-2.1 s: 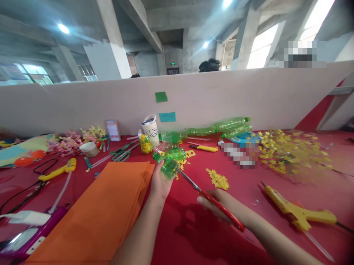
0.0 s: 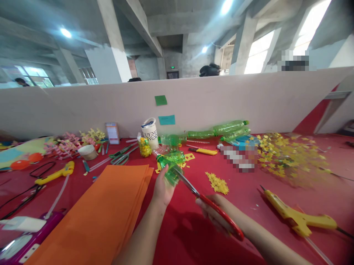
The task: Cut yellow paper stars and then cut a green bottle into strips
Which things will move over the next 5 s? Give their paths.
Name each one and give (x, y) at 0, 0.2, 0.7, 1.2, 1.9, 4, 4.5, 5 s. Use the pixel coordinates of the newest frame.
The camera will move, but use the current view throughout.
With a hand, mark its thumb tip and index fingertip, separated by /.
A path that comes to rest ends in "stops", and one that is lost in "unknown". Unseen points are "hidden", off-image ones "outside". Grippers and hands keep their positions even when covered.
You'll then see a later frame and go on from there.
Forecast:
green plastic bottle top: (170, 172) (169, 171) (172, 170) (171, 171) (175, 171) (179, 171) stops
left hand: (169, 165)/(172, 164) (168, 165)/(171, 164) (173, 166)/(173, 165) (172, 166)/(171, 163) (170, 164)/(177, 163) (176, 168)/(178, 164) (179, 168)/(182, 165) (177, 167)/(181, 164)
right hand: (193, 200)/(206, 217) (192, 203)/(207, 217) (193, 199)/(204, 217) (193, 201)/(205, 217) (192, 200)/(206, 214) (195, 195)/(203, 212) (194, 195)/(206, 212) (194, 194)/(202, 211)

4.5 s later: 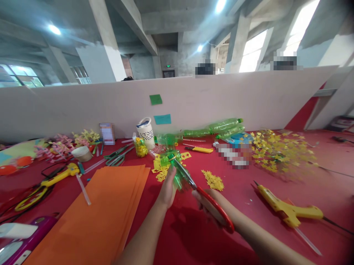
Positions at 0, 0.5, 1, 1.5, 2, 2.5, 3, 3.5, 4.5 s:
red-handled scissors: (199, 191) (198, 192) (201, 194) (199, 194) (202, 199) (229, 264) outside outside outside
green plastic bottle top: (176, 172) (176, 171) (160, 169) (166, 169) (165, 165) (176, 188) (175, 217) (178, 218) (178, 219)
left hand: (174, 167)/(178, 164) (172, 166)/(177, 163) (157, 164)/(158, 163) (165, 164)/(167, 163) (164, 160)/(167, 158) (176, 180)/(175, 174) (178, 212)/(174, 190) (183, 214)/(177, 190) (176, 214)/(176, 186)
right hand: (190, 193)/(201, 209) (190, 192)/(198, 208) (192, 204)/(211, 207) (190, 199)/(204, 210) (189, 200)/(201, 215) outside outside outside outside

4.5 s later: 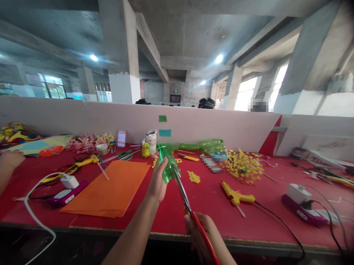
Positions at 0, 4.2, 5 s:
red-handled scissors: (192, 214) (185, 202) (188, 219)
green plastic bottle top: (168, 165) (171, 175) (162, 167)
left hand: (167, 159)/(168, 156) (171, 171)/(174, 169) (161, 160)/(163, 161)
right hand: (184, 211)/(189, 232) (175, 198)/(179, 216) (179, 224)/(191, 234)

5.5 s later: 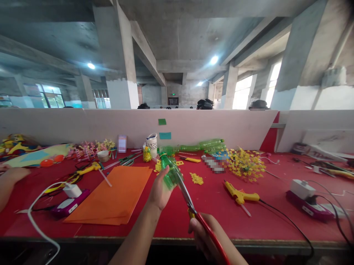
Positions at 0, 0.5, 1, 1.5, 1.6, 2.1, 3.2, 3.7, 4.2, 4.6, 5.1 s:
red-handled scissors: (196, 214) (196, 214) (196, 211) (196, 215) (196, 215) (194, 213) (193, 208) (191, 205) stops
green plastic bottle top: (170, 172) (172, 173) (173, 172) (171, 170) (171, 170) (173, 172) (174, 174) (174, 175) (176, 177) stops
left hand: (169, 167)/(172, 167) (171, 167)/(173, 167) (172, 167)/(174, 168) (172, 168)/(172, 165) (170, 166)/(172, 164) (170, 166)/(175, 168) (170, 167)/(174, 166) (170, 168)/(174, 164) (173, 173)/(176, 170) (173, 173)/(179, 173) (172, 169)/(177, 167)
right hand: (191, 217)/(192, 232) (193, 217)/(192, 230) (192, 215)/(192, 230) (187, 214)/(195, 235) (188, 214)/(195, 235) (192, 213)/(190, 229) (187, 206)/(189, 226) (184, 202)/(188, 223) (188, 199)/(187, 220) (184, 201)/(188, 220) (185, 203)/(185, 221)

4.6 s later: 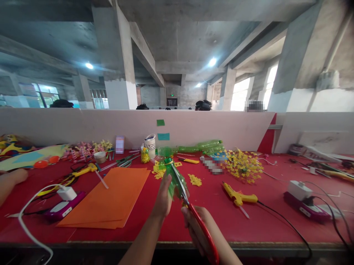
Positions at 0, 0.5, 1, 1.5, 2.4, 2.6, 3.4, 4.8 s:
red-handled scissors: (189, 205) (189, 206) (192, 221) (192, 217) (193, 216) (193, 216) (191, 212) (182, 182)
green plastic bottle top: (174, 180) (174, 178) (163, 174) (166, 173) (167, 173) (168, 173) (169, 175) (167, 160)
left hand: (171, 174)/(176, 175) (170, 170)/(175, 169) (161, 168)/(163, 166) (164, 168)/(167, 168) (168, 168)/(170, 169) (167, 168)/(169, 169) (169, 172)/(171, 171) (167, 157)/(167, 154)
right hand: (182, 203)/(186, 223) (182, 205)/(183, 224) (184, 225)/(191, 239) (185, 219)/(188, 234) (184, 215)/(191, 234) (184, 215)/(191, 234) (185, 210)/(188, 230) (176, 180)/(180, 194)

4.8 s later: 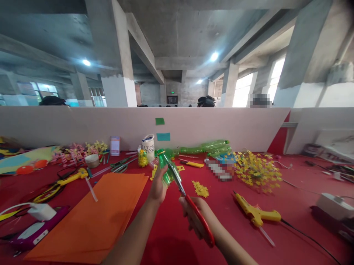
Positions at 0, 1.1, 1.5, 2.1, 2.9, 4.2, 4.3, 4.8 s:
red-handled scissors: (187, 199) (184, 194) (185, 192) (185, 192) (186, 192) (188, 193) stops
green plastic bottle top: (167, 168) (169, 172) (171, 176) (171, 177) (171, 176) (159, 174) (158, 171) (161, 174)
left hand: (167, 165)/(167, 160) (163, 166)/(171, 170) (167, 169)/(174, 172) (167, 169)/(173, 171) (168, 171)/(173, 171) (157, 167)/(159, 167) (156, 167)/(158, 167) (159, 168)/(162, 168)
right hand: (179, 197)/(185, 214) (178, 192)/(184, 209) (180, 190)/(184, 208) (179, 190)/(184, 208) (178, 193)/(187, 210) (181, 192)/(190, 206) (180, 198)/(191, 212) (180, 197)/(189, 212)

